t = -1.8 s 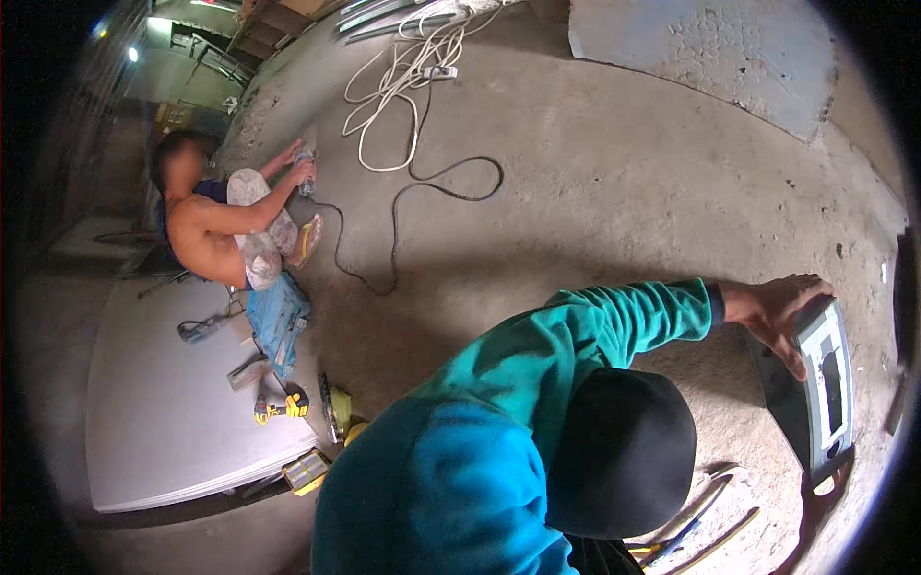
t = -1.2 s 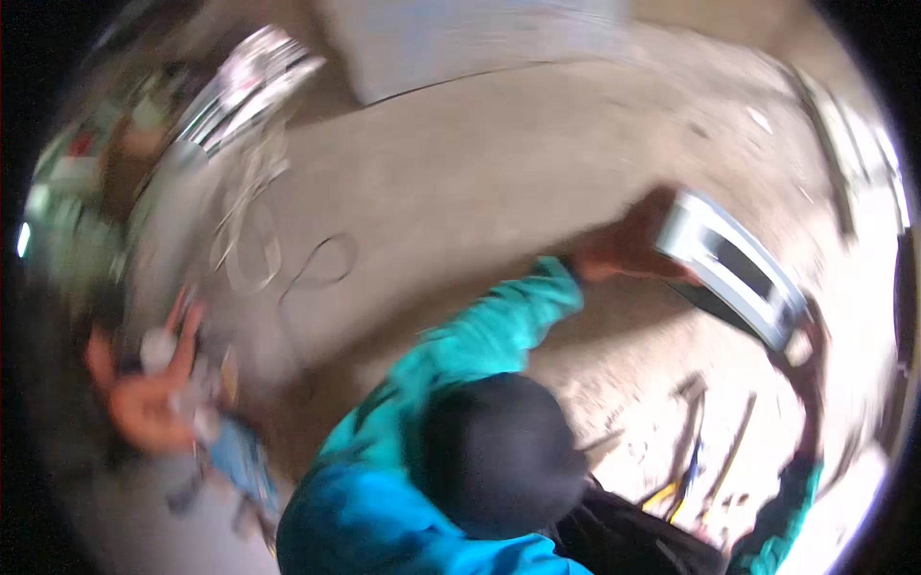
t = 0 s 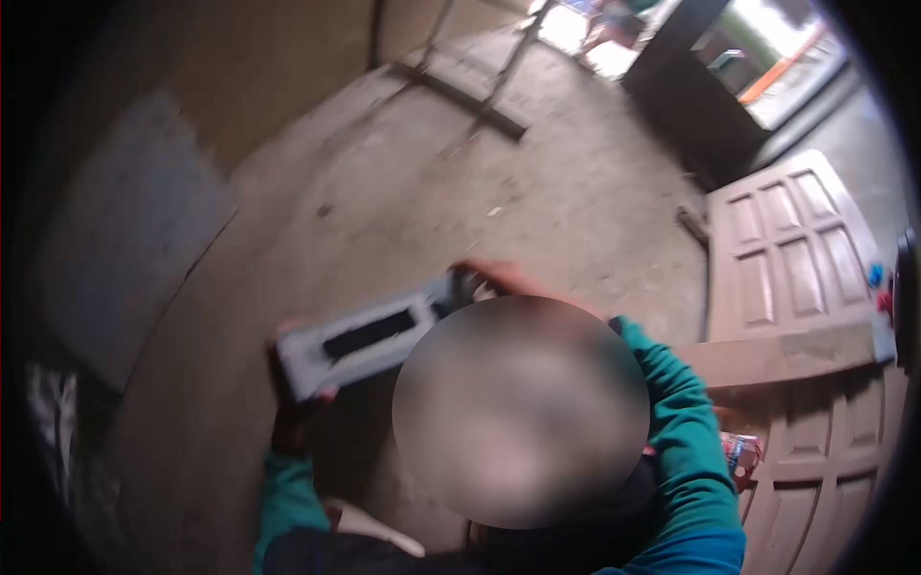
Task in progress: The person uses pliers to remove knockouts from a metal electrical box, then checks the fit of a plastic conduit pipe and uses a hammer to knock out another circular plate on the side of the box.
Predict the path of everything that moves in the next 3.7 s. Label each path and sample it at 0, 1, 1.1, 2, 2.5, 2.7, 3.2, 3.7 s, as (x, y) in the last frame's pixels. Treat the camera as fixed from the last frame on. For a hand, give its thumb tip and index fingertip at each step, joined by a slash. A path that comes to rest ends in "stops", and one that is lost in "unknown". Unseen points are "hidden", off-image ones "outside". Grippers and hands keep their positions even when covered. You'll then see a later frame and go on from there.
gray metal electrical box: (371, 335) (385, 355) (388, 358) (394, 385) (395, 387) (394, 388) (397, 389) (401, 383)
left hand: (326, 398)/(293, 330) (357, 415)/(295, 339) (361, 420)/(295, 343) (385, 471)/(320, 406) (385, 467)/(323, 410) (387, 471)/(323, 411) (387, 473)/(326, 414) (375, 443)/(317, 381)
right hand: (472, 331)/(449, 271) (487, 344)/(462, 284) (490, 348)/(464, 288) (507, 395)/(488, 345) (509, 398)/(489, 348) (510, 399)/(490, 349) (504, 398)/(490, 350) (502, 371)/(479, 321)

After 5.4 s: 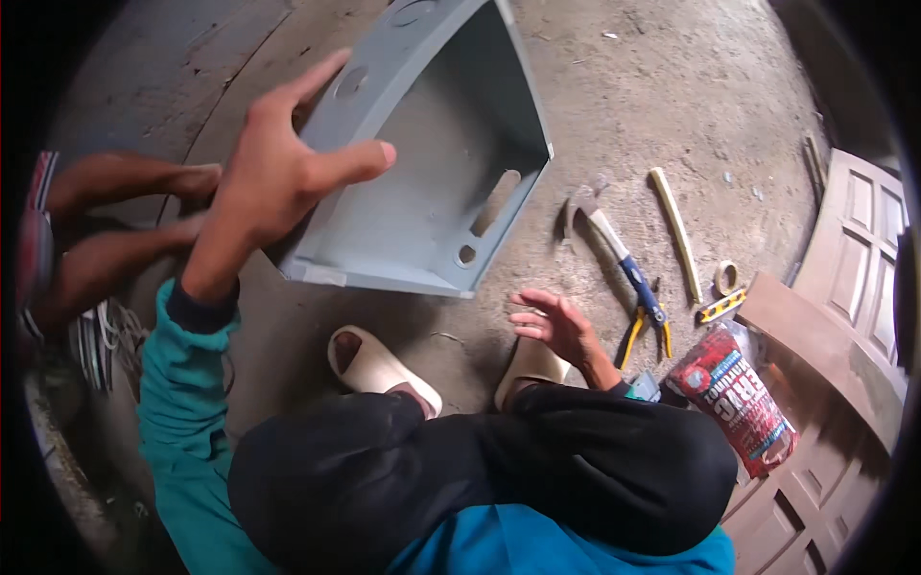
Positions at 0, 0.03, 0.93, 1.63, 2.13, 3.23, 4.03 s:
gray metal electrical box: (424, 158) (417, 153) (335, 112) (338, 104) (348, 96) (367, 85) (411, 76)
left hand: (380, 150)/(343, 62) (375, 146)/(342, 57) (313, 92)/(306, 24) (320, 35)/outside (343, 28)/outside (396, 51)/outside (373, 57)/outside
right hand: (564, 298)/(523, 292) (564, 299)/(525, 292) (550, 302)/(533, 296) (546, 301)/(534, 295) (513, 292)/(513, 260) (428, 189)/(402, 154) (435, 214)/(434, 187)

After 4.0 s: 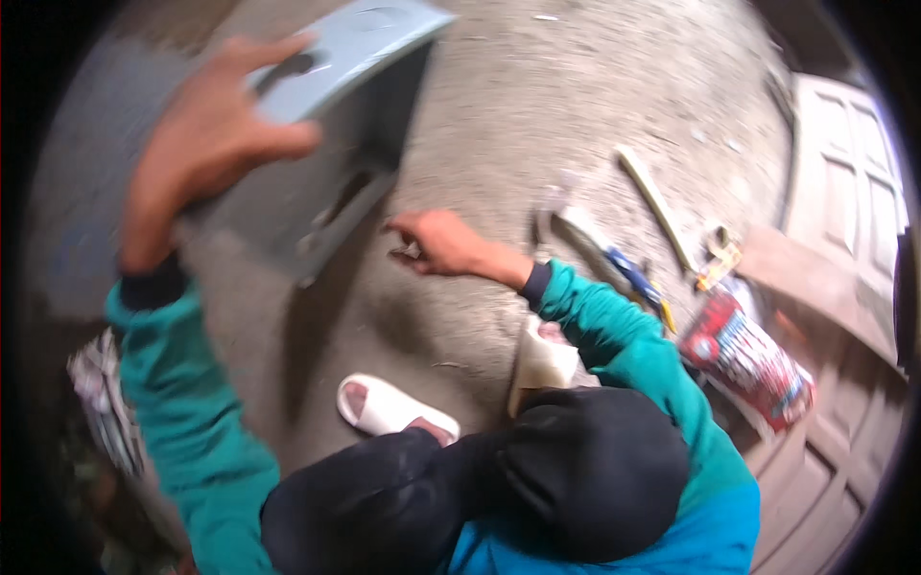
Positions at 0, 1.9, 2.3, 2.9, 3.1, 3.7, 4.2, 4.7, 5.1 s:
gray metal electrical box: (334, 137) (242, 195) (234, 199) (248, 214) (249, 220) (254, 209) (258, 195) (231, 237) (240, 227)
yellow-handled pliers: (662, 313) (660, 325) (626, 278) (408, 208) (408, 204) (397, 197) hidden hidden hidden
left hand: (288, 129)/(307, 33) (207, 200)/(198, 124) (227, 226)/(215, 145) (264, 251)/(230, 177) (259, 253)/(231, 182) (264, 249)/(234, 186) (272, 239)/(245, 175) (245, 271)/(218, 213) (245, 257)/(231, 219)
right hand: (404, 252)/(397, 224) (671, 344)/(672, 345) (665, 301)/(657, 272) (452, 224)/(409, 189) (449, 223)/(410, 189) (426, 213)/(401, 178) (346, 184)/(359, 153) (331, 188)/(347, 156) (323, 191)/(344, 167)

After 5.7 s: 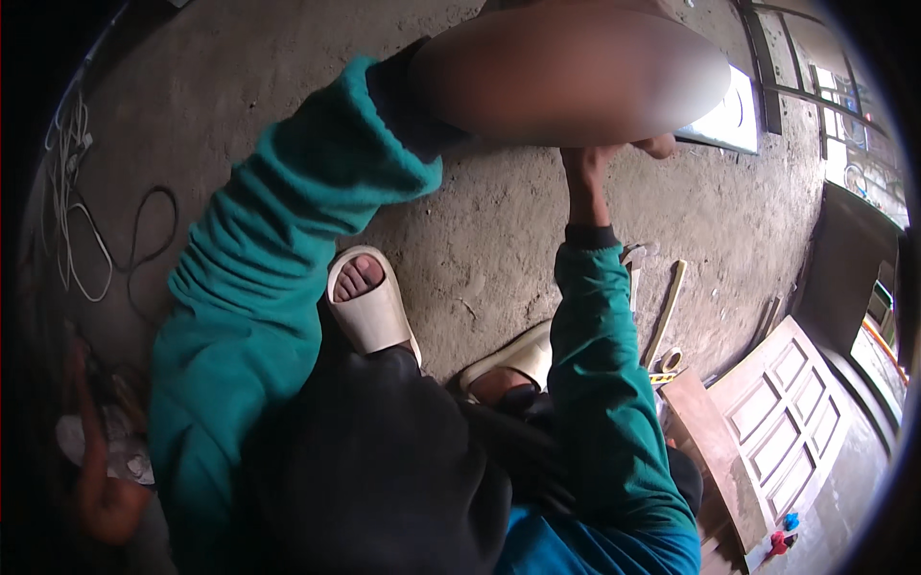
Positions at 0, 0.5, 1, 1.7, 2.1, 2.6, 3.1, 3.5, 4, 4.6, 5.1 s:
gray metal electrical box: (719, 118) (663, 101) (652, 101) (661, 101) (651, 93) (657, 98) (653, 88) (660, 90) stops
yellow-handled pliers: hidden hidden (567, 135) (569, 144) (558, 137) (547, 137) (541, 138) (555, 137) (549, 138) (567, 132) (612, 140)
left hand: (640, 121)/(634, 67) (649, 122)/(658, 58) (651, 140)/(662, 63) (634, 117)/(634, 53) (630, 117)/(632, 53) (639, 120)/(654, 48) (629, 113)/(644, 44) (640, 131)/(652, 63) (651, 116)/(642, 55) (651, 125)/(655, 65) (649, 135)/(651, 68)
right hand: (577, 87)/(587, 97) (563, 87)/(561, 95) (571, 109)/(575, 113) (542, 124)/(542, 111) (538, 126)/(526, 111) (536, 131)/(529, 112) (532, 128)/(525, 112) (528, 121)/(528, 107) (534, 132)/(545, 104) (563, 123)/(574, 110) (590, 121)/(601, 118)

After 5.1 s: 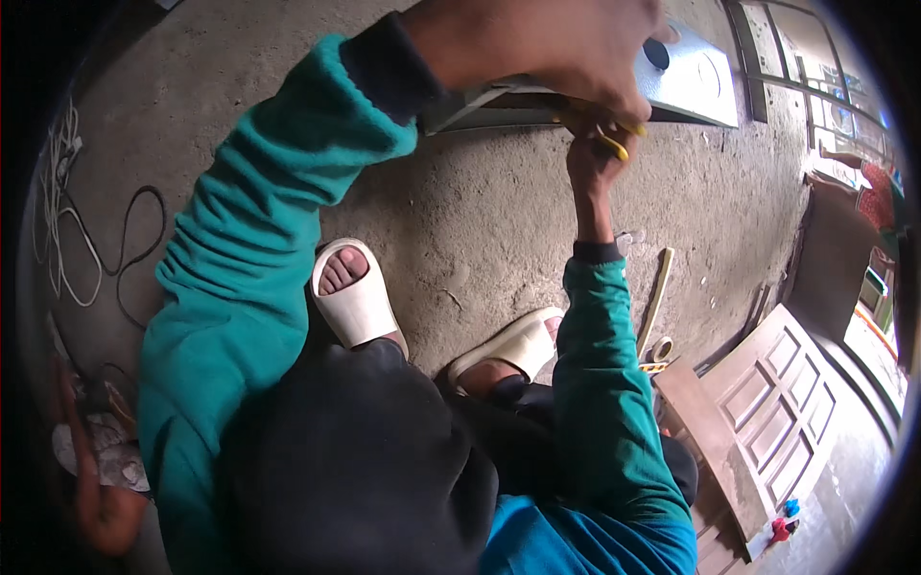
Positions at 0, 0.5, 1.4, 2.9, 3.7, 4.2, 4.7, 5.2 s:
gray metal electrical box: (648, 78) (653, 80) (658, 78) (629, 87) (575, 107) (589, 105) (590, 100) (628, 85)
yellow-handled pliers: (602, 131) (581, 128) (595, 129) (507, 155) (526, 149) (546, 149) (550, 144) (565, 143)
left hand: (638, 115)/(640, 53) (629, 112)/(633, 54) (633, 101)/(639, 51) (643, 116)/(643, 29) (634, 104)/(633, 18) (653, 130)/(665, 30) (657, 134)/(669, 33) (652, 114)/(640, 30)
right hand: (580, 112)/(591, 110) (575, 114)/(571, 109) (587, 122)/(602, 108) (511, 202)/(537, 150) (515, 190)/(552, 150) (525, 193)/(558, 151) (543, 183)/(577, 144) (556, 185)/(580, 145)

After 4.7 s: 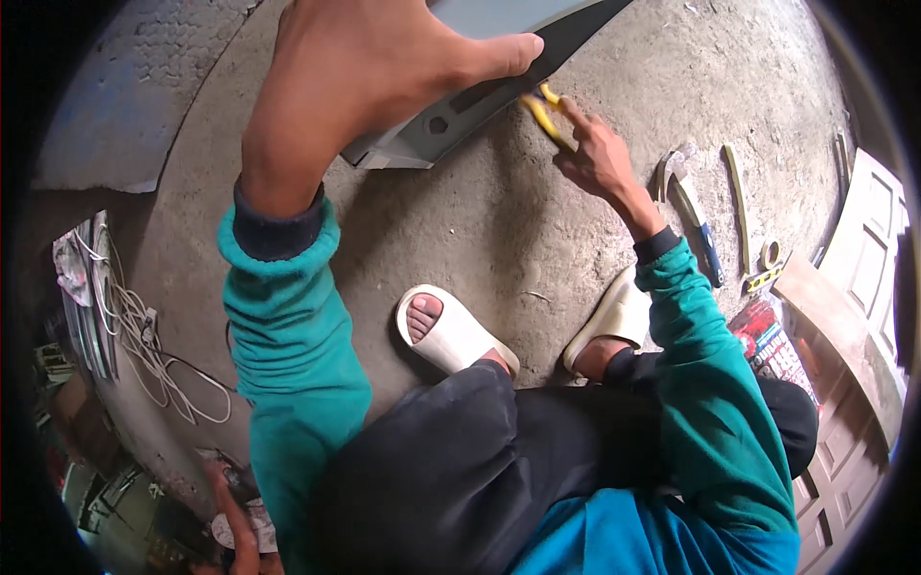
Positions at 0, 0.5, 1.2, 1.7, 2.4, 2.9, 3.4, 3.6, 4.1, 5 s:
gray metal electrical box: (482, 83) (510, 33) (506, 28) (497, 28) (496, 24) (524, 40) (529, 75) (562, 64) (527, 21) (381, 83)
yellow-handled pliers: (544, 108) (555, 100) (557, 94) (560, 90) (494, 144) (547, 113) (528, 120) (537, 130) (554, 141) (673, 173)
left hand: (570, 65)/outside (547, 48)/outside (541, 44)/outside (541, 49)/outside (526, 43)/outside (542, 64)/outside (558, 106)/outside (578, 114)/outside (543, 61)/outside (279, 198)/(243, 143)
right hand: (561, 148)/(568, 93) (572, 145)/(570, 92) (581, 131)/(568, 84) (586, 125)/(570, 76) (532, 183)/(523, 124) (576, 133)/(560, 98) (558, 148)/(557, 138) (557, 151)/(565, 137) (588, 180)/(573, 133) (705, 228)/(686, 197)

